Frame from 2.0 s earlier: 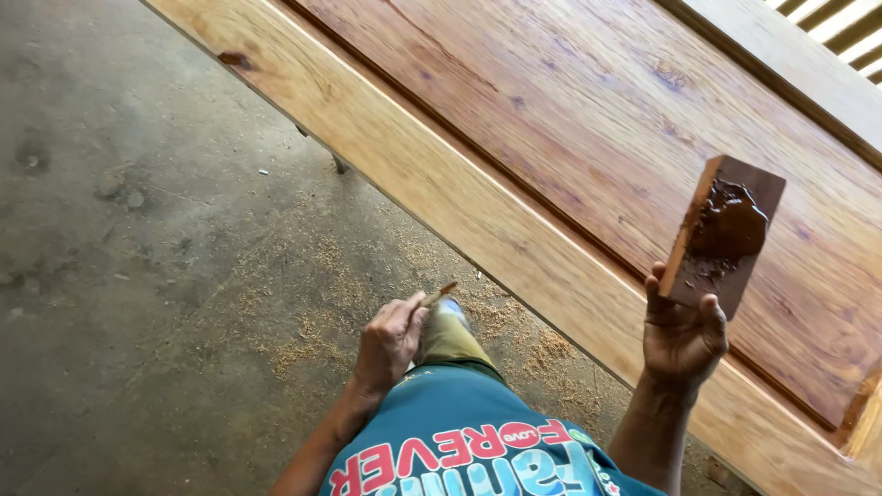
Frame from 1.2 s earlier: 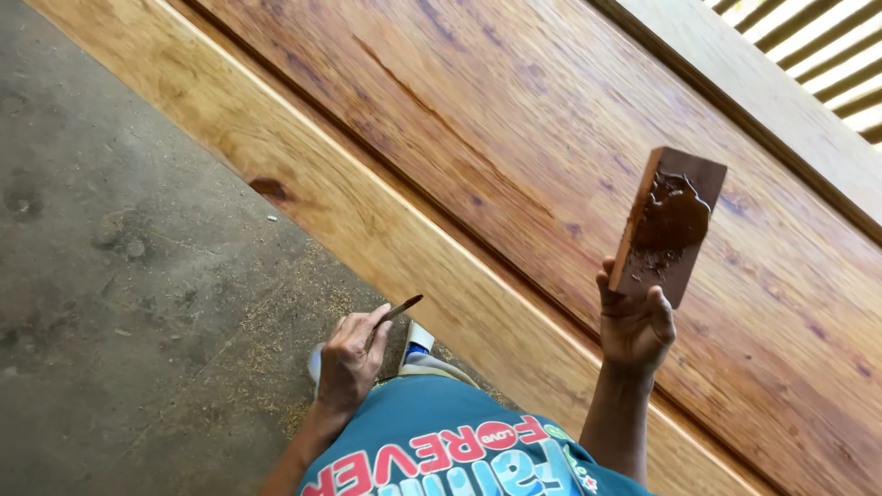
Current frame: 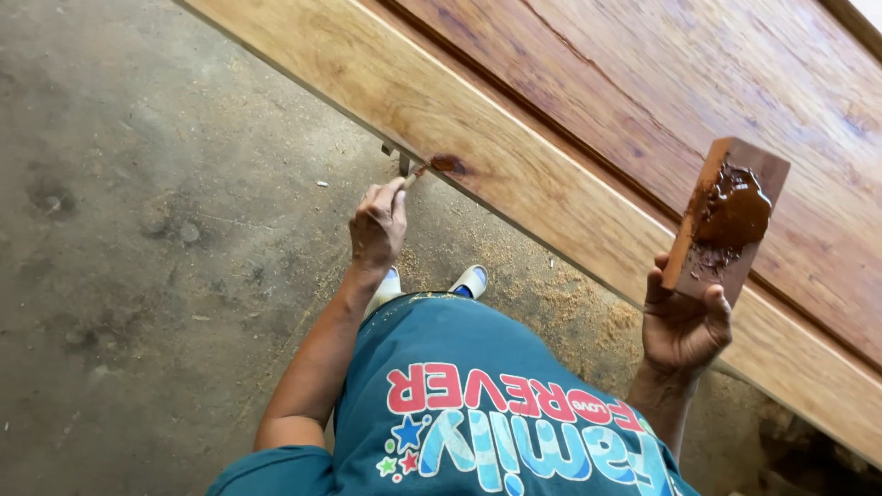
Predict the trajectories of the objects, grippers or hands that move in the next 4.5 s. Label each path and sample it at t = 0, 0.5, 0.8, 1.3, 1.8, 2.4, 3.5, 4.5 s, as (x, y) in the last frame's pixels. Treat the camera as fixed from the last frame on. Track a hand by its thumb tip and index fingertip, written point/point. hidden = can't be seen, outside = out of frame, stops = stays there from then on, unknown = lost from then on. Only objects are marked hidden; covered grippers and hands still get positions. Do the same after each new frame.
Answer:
reddish wooden block with brown filler: (726, 223) (687, 240) (620, 240) (613, 258) (613, 261) (619, 231) (644, 210) (629, 216)
left hand: (398, 194)/(399, 180) (402, 180)/(406, 172) (397, 182)/(403, 174) (405, 181)/(410, 171) (402, 181)/(412, 169) (404, 177)/(409, 170) (419, 181)/(425, 177) (407, 179)/(414, 171)
right hand: (712, 292)/(715, 242) (679, 306)/(682, 265) (622, 302)/(618, 264) (614, 320)/(605, 282) (612, 324)/(605, 286) (631, 295)/(609, 262) (664, 272)/(640, 239) (650, 276)/(624, 246)

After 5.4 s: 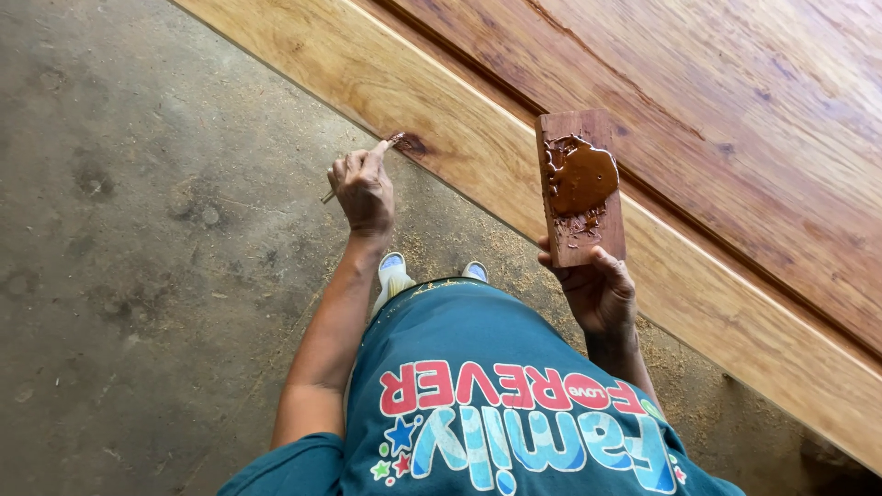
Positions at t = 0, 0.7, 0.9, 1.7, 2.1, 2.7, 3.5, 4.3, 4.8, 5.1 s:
reddish wooden block with brown filler: (580, 187) (577, 182) (577, 183) (574, 182) (573, 183) (568, 182) (536, 193) (505, 199) (501, 202) (498, 193)
thin wooden applicator stick: (364, 167) (382, 178) (367, 170) (358, 171) (366, 175) (365, 167) (439, 174) (451, 191) (429, 180) (397, 160)
left hand: (377, 157)/(385, 149) (393, 168)/(404, 163) (379, 159)/(386, 156) (371, 159)/(376, 159) (379, 166)/(385, 157) (375, 152)/(386, 145) (459, 169)/(463, 170) (458, 185)/(471, 185) (438, 173)/(449, 172) (399, 154)/(410, 149)
right hand: (602, 252)/(578, 222) (599, 247)/(575, 217) (599, 247)/(576, 216) (596, 247)/(573, 217) (597, 246)/(573, 216) (587, 242)/(575, 232) (559, 246)/(549, 225) (536, 247)/(521, 228) (534, 253)/(519, 231) (534, 240)/(516, 226)

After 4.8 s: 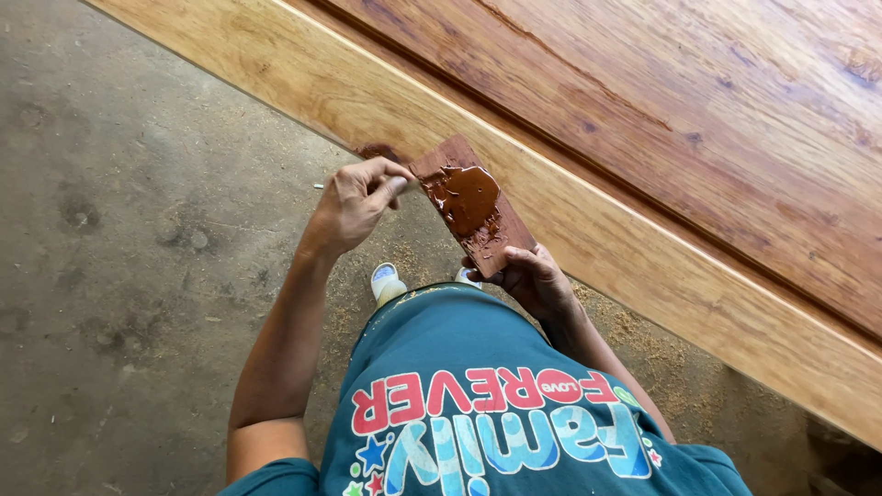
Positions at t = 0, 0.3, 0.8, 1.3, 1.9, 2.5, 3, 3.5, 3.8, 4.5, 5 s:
reddish wooden block with brown filler: (473, 205) (468, 197) (500, 203) (498, 204) (499, 204) (498, 203) (502, 202) (499, 199) (500, 201) (504, 199) (495, 198)
thin wooden applicator stick: (398, 189) (365, 171) (332, 177) (333, 177) (333, 178) (345, 186) (340, 181) (339, 179) (345, 187) (334, 179) (340, 184)
left hand: (407, 181)/(417, 179) (366, 165)/(377, 160) (353, 170)/(357, 161) (354, 168)/(359, 163) (347, 167)/(354, 162) (362, 173)/(367, 169) (357, 169)/(364, 165) (356, 167)/(363, 162) (364, 174)/(370, 171) (351, 170)/(356, 168) (355, 171)/(360, 167)
right hand: (509, 253)/(494, 232) (507, 240)/(489, 228) (530, 250)/(513, 242) (530, 250)/(510, 234) (533, 252)/(511, 233) (532, 251)/(511, 230) (534, 248)/(513, 227) (532, 247)/(510, 226) (533, 247)/(512, 227) (537, 248)/(518, 227) (529, 246)/(509, 227)

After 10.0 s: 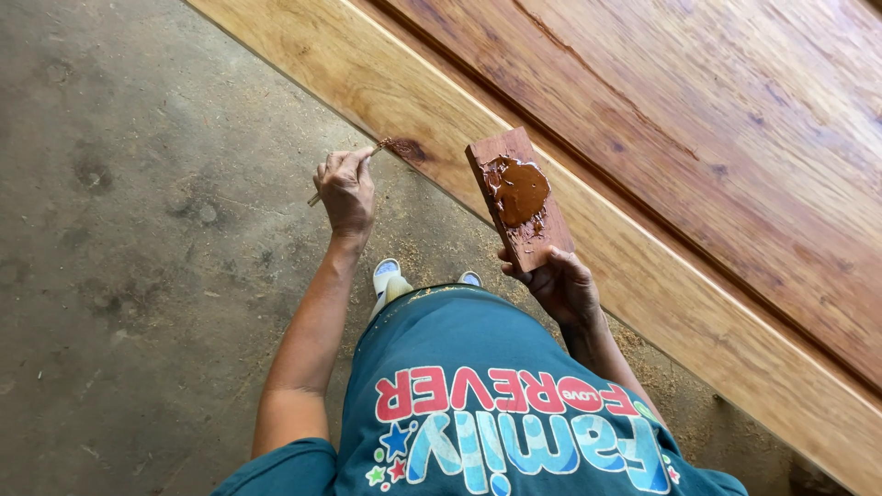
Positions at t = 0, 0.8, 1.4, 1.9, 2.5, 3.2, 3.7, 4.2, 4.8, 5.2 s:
reddish wooden block with brown filler: (520, 200) (523, 200) (535, 195) (542, 197) (539, 195) (547, 196) stops
thin wooden applicator stick: (350, 171) (377, 186) (360, 170) (361, 166) (368, 170) (374, 168) (367, 171) (365, 171) stops
left hand: (367, 159)/(373, 154) (395, 173)/(400, 168) (378, 156)/(381, 150) (375, 151)/(379, 144) (380, 156)/(386, 152) (389, 156)/(394, 150) (378, 157)/(383, 158) (378, 158)/(382, 154) (376, 158)/(383, 155) (373, 153)/(380, 149)
right hand: (552, 248)/(529, 228) (559, 250)/(531, 241) (576, 240)/(548, 239) (582, 242)/(568, 245) (578, 240)/(552, 236) (583, 243)/(558, 237) (587, 243)/(558, 233) stops

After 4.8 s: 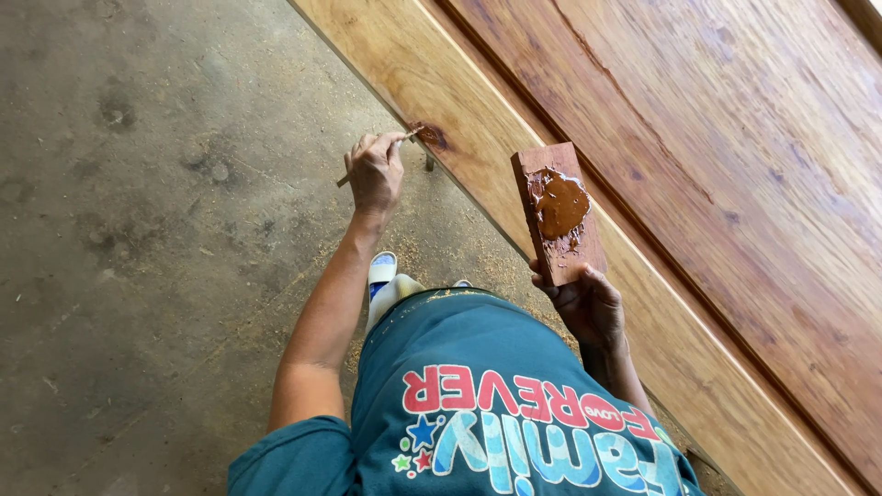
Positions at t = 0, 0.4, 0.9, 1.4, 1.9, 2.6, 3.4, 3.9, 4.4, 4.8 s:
reddish wooden block with brown filler: (558, 214) (560, 215) (564, 219) (568, 221) (569, 227) (572, 232) (570, 227) (573, 224) (566, 221) (559, 213)
thin wooden applicator stick: (380, 156) (378, 150) (377, 151) (377, 154) (379, 158) (396, 168) (396, 161) (385, 154) (376, 156) (485, 200)
left hand: (396, 144)/(403, 141) (394, 138)/(402, 135) (393, 138)/(402, 136) (394, 140)/(404, 137) (394, 144)/(403, 141) (417, 161)/(419, 159) (417, 155)/(418, 154) (406, 146)/(411, 141) (398, 143)/(402, 143) (496, 196)/(503, 184)
right hand: (588, 267)/(559, 250) (590, 268)/(560, 252) (593, 272)/(565, 255) (598, 276)/(567, 257) (599, 283)/(567, 265) (601, 289)/(574, 269) (599, 284)/(572, 262) (600, 281)/(574, 261) (593, 275)/(568, 256) (585, 267)/(560, 249)

